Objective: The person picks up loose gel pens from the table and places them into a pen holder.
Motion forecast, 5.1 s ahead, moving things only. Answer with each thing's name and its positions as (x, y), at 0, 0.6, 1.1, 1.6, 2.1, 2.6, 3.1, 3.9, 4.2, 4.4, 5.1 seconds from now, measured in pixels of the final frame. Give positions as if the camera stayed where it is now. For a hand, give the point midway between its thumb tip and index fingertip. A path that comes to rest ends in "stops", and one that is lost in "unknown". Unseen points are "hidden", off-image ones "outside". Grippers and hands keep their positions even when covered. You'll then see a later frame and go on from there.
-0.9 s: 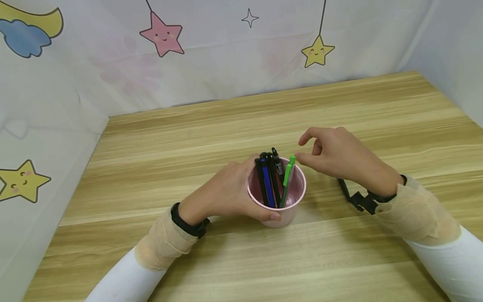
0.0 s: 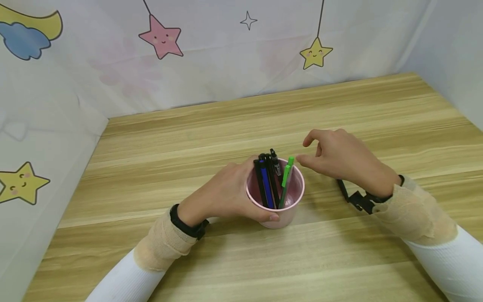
blue and black gel pen: (338, 180) (338, 180) (338, 180) (338, 180) (338, 180) (338, 180) (336, 172) (335, 175) (335, 175) (334, 172) (332, 168)
right hand: (296, 154) (298, 154) (301, 155) (303, 154) (306, 152) (318, 156) (323, 158) (328, 165) (329, 165) (328, 162) (321, 155)

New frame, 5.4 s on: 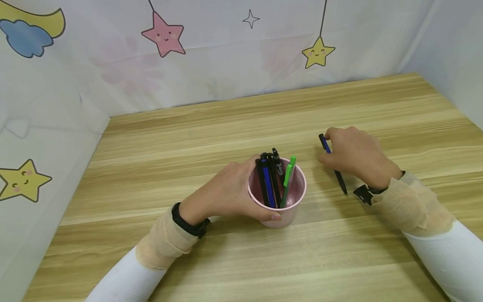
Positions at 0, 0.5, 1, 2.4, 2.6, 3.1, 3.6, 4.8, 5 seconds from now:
blue and black gel pen: (333, 164) (331, 162) (330, 160) (322, 158) (320, 157) (318, 156) (316, 154) (314, 136) (314, 133)
right hand: (320, 148) (319, 144) (316, 142) (309, 140) (308, 139) (306, 136) (305, 134) (309, 114) (310, 113)

